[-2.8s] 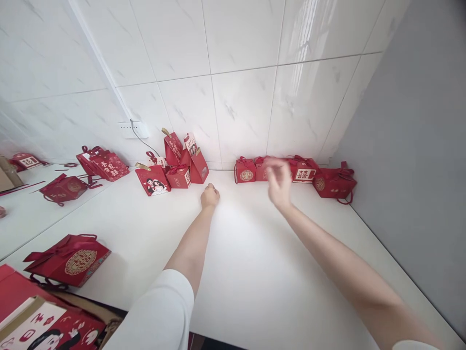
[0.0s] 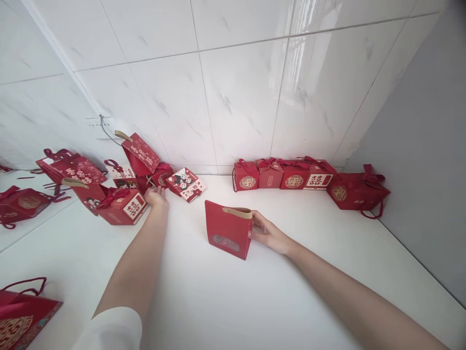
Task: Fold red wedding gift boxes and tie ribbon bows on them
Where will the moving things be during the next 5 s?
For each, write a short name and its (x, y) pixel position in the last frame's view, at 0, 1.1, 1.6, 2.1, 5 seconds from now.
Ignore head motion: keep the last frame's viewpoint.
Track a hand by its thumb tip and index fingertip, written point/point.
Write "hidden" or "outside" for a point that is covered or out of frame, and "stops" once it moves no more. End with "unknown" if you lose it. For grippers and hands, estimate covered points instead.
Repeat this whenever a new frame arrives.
plain red window gift box with gold strap: (229, 229) (228, 225) (250, 250) (259, 238) (262, 225)
red ribbon box with white double-happiness label: (124, 207) (78, 226) stops
red gift box with couple portrait and gold strap: (89, 194) (48, 202) stops
small red and white cartoon gift box: (186, 184) (217, 184) stops
left hand: (152, 187)/(150, 186) (189, 187)/(193, 190) unknown
right hand: (248, 232)/(242, 214) (250, 224)/(244, 226) (290, 247)/(271, 211) (273, 230)/(279, 208) unknown

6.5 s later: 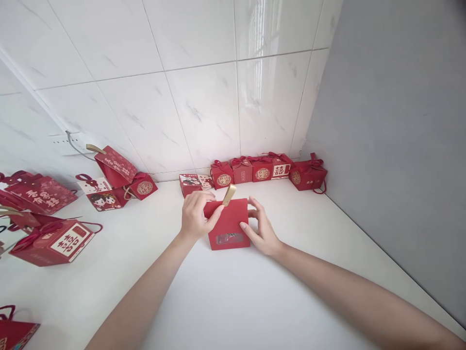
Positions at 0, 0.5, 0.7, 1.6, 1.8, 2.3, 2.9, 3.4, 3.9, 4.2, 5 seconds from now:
plain red window gift box with gold strap: (228, 225) (237, 233) (238, 233) (233, 234) (232, 235) (232, 234) (239, 261) (244, 263) (246, 264) (242, 237) (249, 256)
left hand: (221, 208)/(216, 201) (230, 216)/(232, 217) (230, 215)/(231, 218) (233, 209)/(234, 208) (232, 214)/(232, 211) (232, 214)/(230, 212) (230, 238)/(236, 242) (236, 243)/(230, 252) (238, 245)/(241, 250) (238, 221)/(235, 212) (246, 238)/(247, 242)
right hand: (244, 223)/(247, 202) (245, 229)/(239, 213) (245, 229)/(239, 213) (243, 233)/(240, 216) (242, 233)/(243, 212) (243, 232)/(246, 209) (245, 241)/(243, 238) (249, 241)/(248, 247) (262, 241)/(247, 241) (256, 227)/(249, 213) (262, 237)/(256, 239)

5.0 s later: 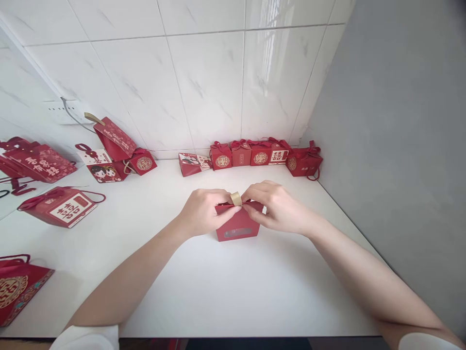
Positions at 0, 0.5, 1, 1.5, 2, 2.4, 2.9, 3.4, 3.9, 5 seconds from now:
plain red window gift box with gold strap: (238, 222) (239, 222) (238, 222) (238, 219) (237, 212) (234, 191) (233, 188) (230, 194) (242, 211) (236, 200)
left hand: (237, 207)/(237, 211) (238, 210)/(232, 215) (236, 209)/(237, 210) (229, 202)/(234, 203) (227, 200)/(230, 191) (220, 191)/(222, 186) (215, 194)/(218, 197) (224, 211)/(222, 193) (219, 204)/(220, 198) unknown
right hand: (251, 207)/(245, 208) (254, 209)/(247, 213) (252, 209)/(246, 210) (256, 209)/(234, 194) (260, 197)/(239, 178) (250, 186)/(247, 177) (249, 190)/(243, 181) (239, 216)/(236, 193) (246, 205)/(244, 182) (224, 231)/(220, 211)

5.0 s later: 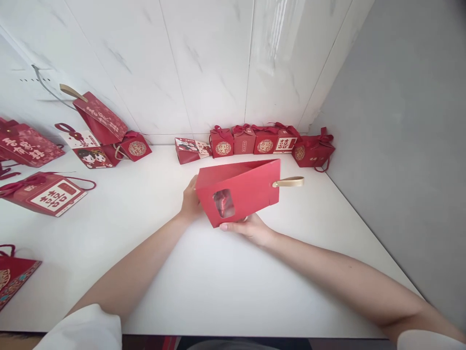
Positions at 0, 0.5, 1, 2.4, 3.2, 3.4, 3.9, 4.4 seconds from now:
plain red window gift box with gold strap: (237, 193) (232, 189) (230, 184) (230, 173) stops
right hand: (223, 227)/(219, 204) (222, 220)/(223, 201) (225, 214)/(226, 194) (243, 186)/(248, 169) (247, 184)/(246, 186) (247, 184)/(242, 191) stops

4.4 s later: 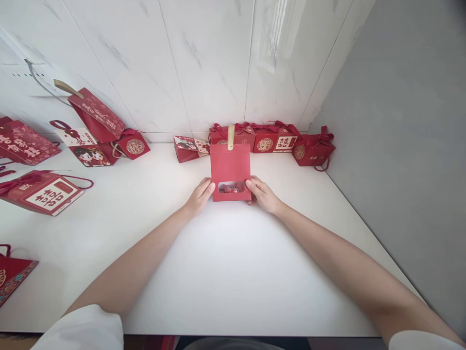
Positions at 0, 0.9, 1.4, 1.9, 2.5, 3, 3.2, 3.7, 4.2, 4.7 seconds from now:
left hand: (214, 184)/(222, 183) (223, 194)/(210, 166) (215, 185)/(222, 175) (219, 193)/(227, 178) (224, 202)/(223, 174) (221, 201)/(225, 175) (216, 187)/(223, 177) (219, 187)/(220, 177) (214, 182)/(216, 192) (215, 182)/(221, 183)
right hand: (248, 181)/(243, 191) (241, 194)/(242, 186) (240, 196)/(242, 170) (242, 201)/(240, 170) (247, 187)/(240, 170) (244, 193)/(239, 173) (249, 183)/(245, 170) (248, 183)/(246, 181) (249, 181)/(243, 177) (250, 181)/(242, 175)

